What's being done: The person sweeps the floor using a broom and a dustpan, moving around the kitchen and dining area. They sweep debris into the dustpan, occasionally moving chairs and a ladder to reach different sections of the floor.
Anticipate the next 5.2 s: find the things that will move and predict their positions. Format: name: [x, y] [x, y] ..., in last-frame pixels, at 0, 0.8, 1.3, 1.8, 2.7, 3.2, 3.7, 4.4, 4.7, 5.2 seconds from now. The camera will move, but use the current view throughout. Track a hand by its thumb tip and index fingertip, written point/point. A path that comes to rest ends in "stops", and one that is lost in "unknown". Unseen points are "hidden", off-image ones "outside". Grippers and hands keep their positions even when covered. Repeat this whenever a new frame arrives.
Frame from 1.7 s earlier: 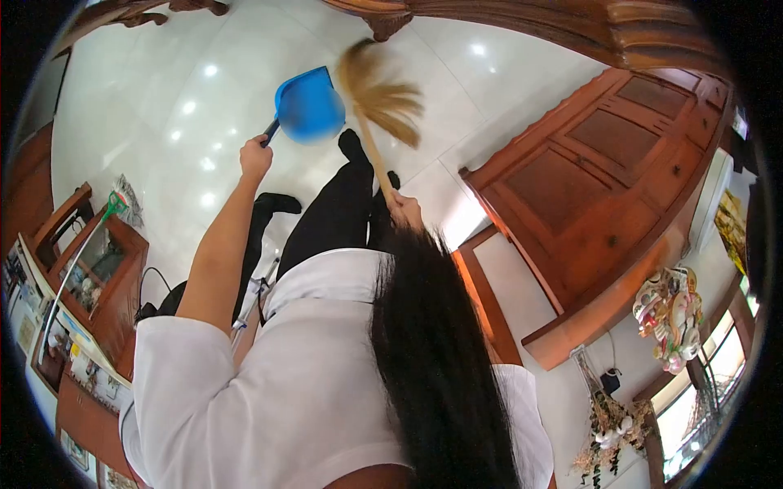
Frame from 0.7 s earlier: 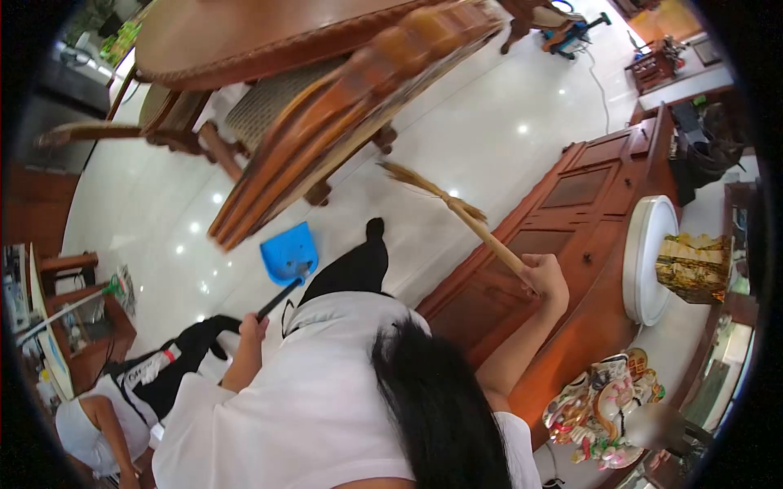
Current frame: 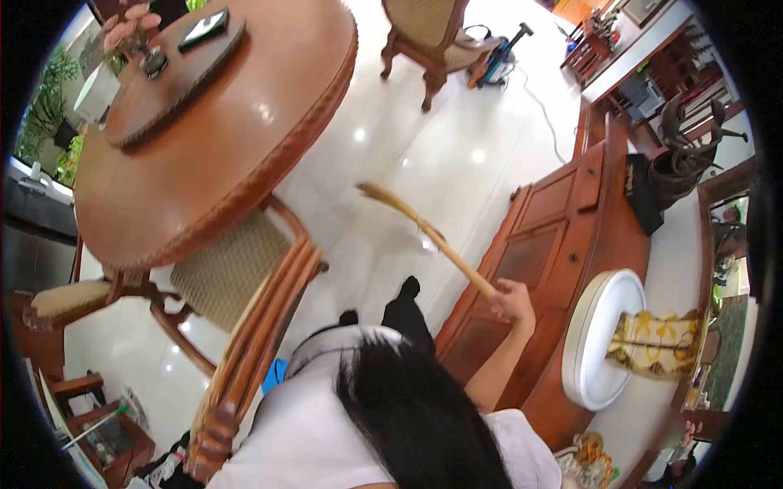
straw broom: [429, 232] [507, 109] [548, 107] [531, 123] [553, 105] [557, 133] [570, 139] [540, 103] stops
blue dustpan with long black handle: [275, 374] [361, 265] [401, 202] [426, 168] [446, 111] [450, 115] [457, 111] [465, 93] [478, 93] [494, 88]
left hand: [263, 326]/[266, 333] [355, 204]/[360, 212] [387, 187]/[393, 194] [442, 194]/[444, 202] [438, 131]/[432, 137] [442, 123]/[433, 126] [447, 110]/[442, 115] [447, 93]/[439, 96] [464, 89]/[456, 92] [491, 89]/[485, 89]
right hand: [496, 295]/[500, 281] [549, 140]/[548, 139] [577, 132]/[577, 135] [514, 133]/[514, 133] [576, 132]/[572, 135] [564, 150]/[563, 151] [562, 148]/[560, 148] [549, 124]/[548, 128] [543, 121]/[542, 125] [553, 119]/[550, 122]

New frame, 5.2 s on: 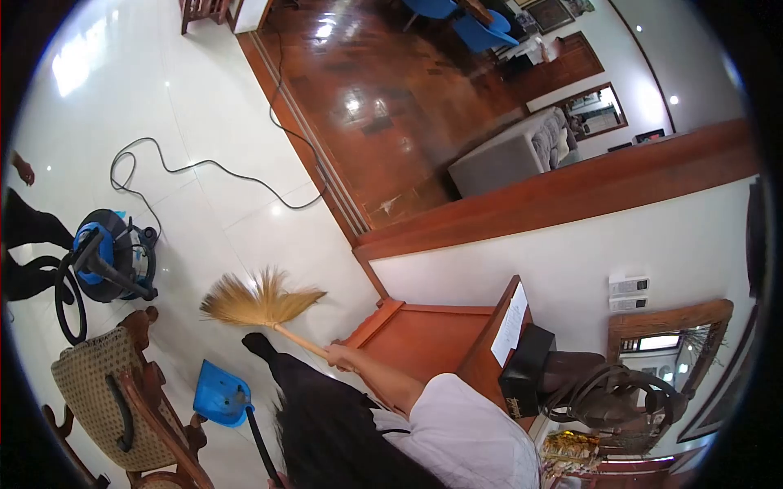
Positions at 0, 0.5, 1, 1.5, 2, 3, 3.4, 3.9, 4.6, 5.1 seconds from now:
straw broom: [276, 326] [353, 309] [333, 278] [348, 241] [268, 278] [265, 430] [222, 449] [288, 453] [300, 466] [330, 483]
blue dustpan with long black handle: [224, 396] [216, 381] [213, 371] [215, 369] [214, 375] [282, 484] [287, 488] outside outside outside
left hand: [279, 462]/[276, 467] [247, 471]/[247, 469] [243, 475]/[235, 473] [245, 465]/[238, 463] [260, 469]/[252, 468] outside outside outside outside outside
right hand: [331, 363]/[327, 359] [393, 385]/[392, 382] [344, 333]/[344, 331] [368, 315]/[370, 303] [272, 333]/[277, 325] [323, 434]/[315, 427] [268, 448]/[266, 444] [351, 441]/[342, 434] [338, 471]/[339, 469] [419, 484]/[409, 477]

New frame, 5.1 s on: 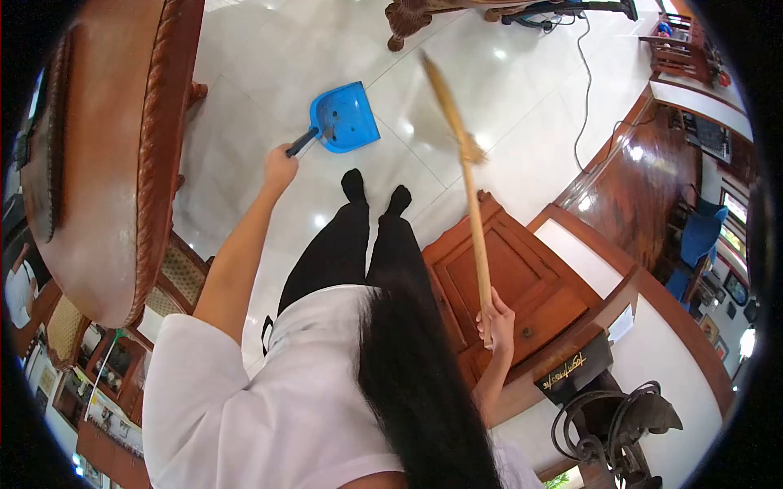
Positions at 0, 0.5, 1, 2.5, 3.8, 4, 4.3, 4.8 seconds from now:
straw broom: [466, 165] [342, 150] [465, 202] [357, 181] [397, 286] [393, 283] [391, 284] [388, 277]
blue dustpan with long black handle: [343, 120] [317, 151] [321, 151] [304, 194] [271, 229] [273, 233] [277, 236] [280, 230]
left hand: [290, 156]/[291, 146] [272, 182]/[271, 170] [264, 193]/[263, 180] [274, 214]/[270, 203] [232, 247]/[233, 237] [235, 250]/[235, 241] [240, 256]/[238, 247] [239, 248]/[237, 244]
right hand: [485, 297]/[485, 282] [389, 225]/[386, 216] [456, 288]/[457, 281] [435, 312]/[432, 295] [376, 323]/[378, 321] [373, 318]/[374, 319] [370, 315]/[371, 316] [372, 299]/[368, 303]

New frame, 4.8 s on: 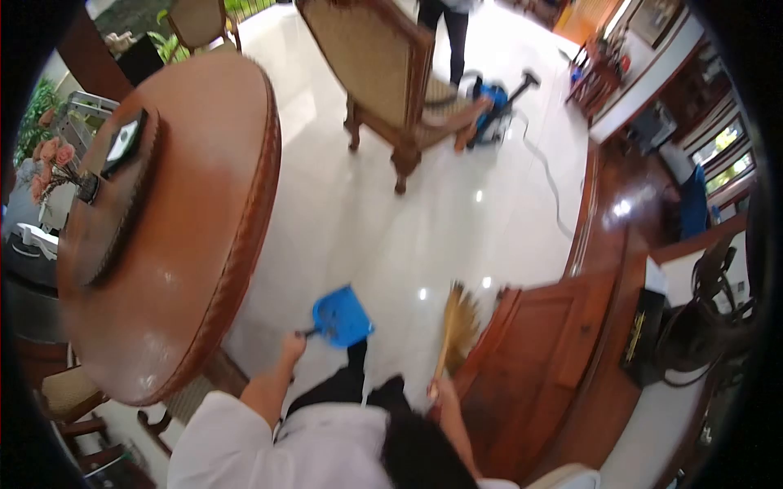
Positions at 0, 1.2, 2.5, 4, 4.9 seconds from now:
straw broom: [444, 348] [435, 346] [456, 289] [481, 222] [437, 221]
blue dustpan with long black handle: [341, 318] [339, 309] [341, 307] [340, 301] [339, 293]
left hand: [303, 334]/[299, 333] [297, 326]/[293, 320] [290, 339]/[287, 335] [309, 360]/[303, 359] [310, 349]/[303, 348]
right hand: [434, 375]/[431, 379] [435, 448]/[442, 435] [460, 336]/[458, 337] [519, 274]/[518, 275] [433, 260]/[431, 263]

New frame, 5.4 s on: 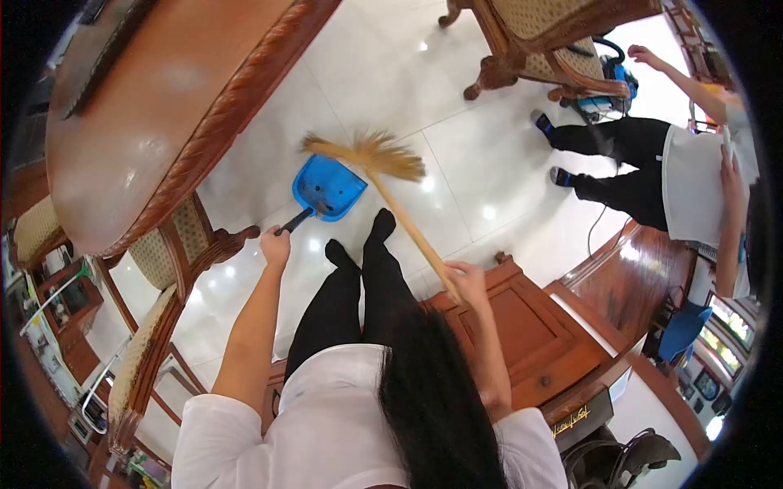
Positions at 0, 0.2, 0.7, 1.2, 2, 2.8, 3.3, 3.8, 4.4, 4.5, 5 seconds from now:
straw broom: [373, 176] [418, 119] outside [369, 56] [343, 168] [311, 106] [278, 245] [238, 169] [231, 162] [249, 173] [250, 187]
blue dustpan with long black handle: [328, 188] [323, 189] [328, 160] [324, 156] [284, 264] [281, 299] [295, 301] stops
left hand: [281, 233]/[275, 227] [271, 250]/[268, 246] [287, 245]/[280, 246] [296, 235]/[288, 237] [290, 304]/[285, 302] [311, 320]/[307, 318] [318, 313]/[316, 314] [320, 309]/[318, 312] [316, 309]/[314, 311] stops
right hand: [446, 267]/[444, 264] [486, 256]/[486, 248] [439, 5]/[440, 7] [419, 107]/[425, 123] [390, 186]/[393, 192] [337, 104]/[337, 92] [292, 172]/[296, 167] [277, 147]/[277, 143] [263, 136]/[267, 135] [272, 138]/[279, 138] [275, 159]/[280, 158]

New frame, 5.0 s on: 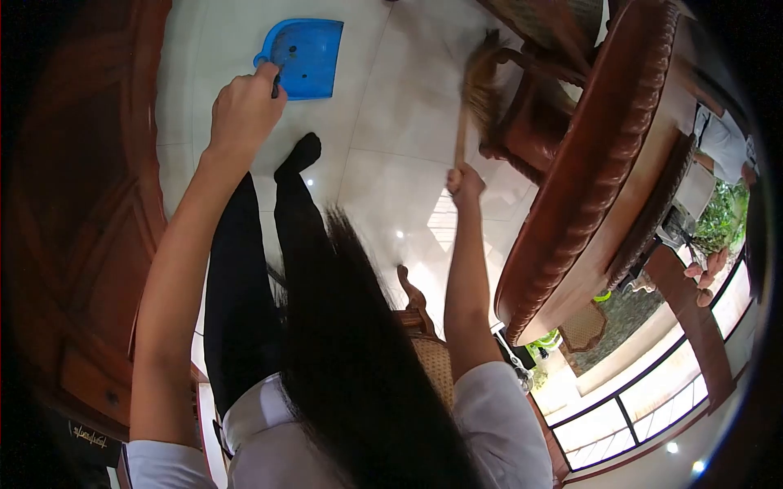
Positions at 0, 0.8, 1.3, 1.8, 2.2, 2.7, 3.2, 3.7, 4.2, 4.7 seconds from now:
straw broom: [465, 108] [439, 160] [306, 146] [331, 222] [254, 64] [426, 262] [467, 224] [466, 210] [336, 161] [393, 144]
blue dustpan with long black handle: [302, 59] [273, 62] [218, 72] [206, 57] [216, 55] [238, 65] [272, 81] [269, 72] [220, 82] [131, 135]
left hand: [273, 90]/[268, 73] [196, 120]/[195, 100] [142, 99]/[139, 85] [119, 90]/[126, 69] [142, 77]/[149, 57] [123, 97]/[125, 79] [135, 118]/[122, 101] [131, 125]/[121, 107] [160, 135]/[157, 117] [103, 205]/[102, 188]
right hand: [461, 168]/[456, 171] [428, 283]/[423, 274] [363, 364]/[364, 343] [316, 257]/[313, 257] [308, 298]/[296, 281] [416, 358]/[409, 356] [481, 242]/[477, 240] [453, 262]/[449, 268] [340, 283]/[350, 261] [416, 326]/[421, 300]

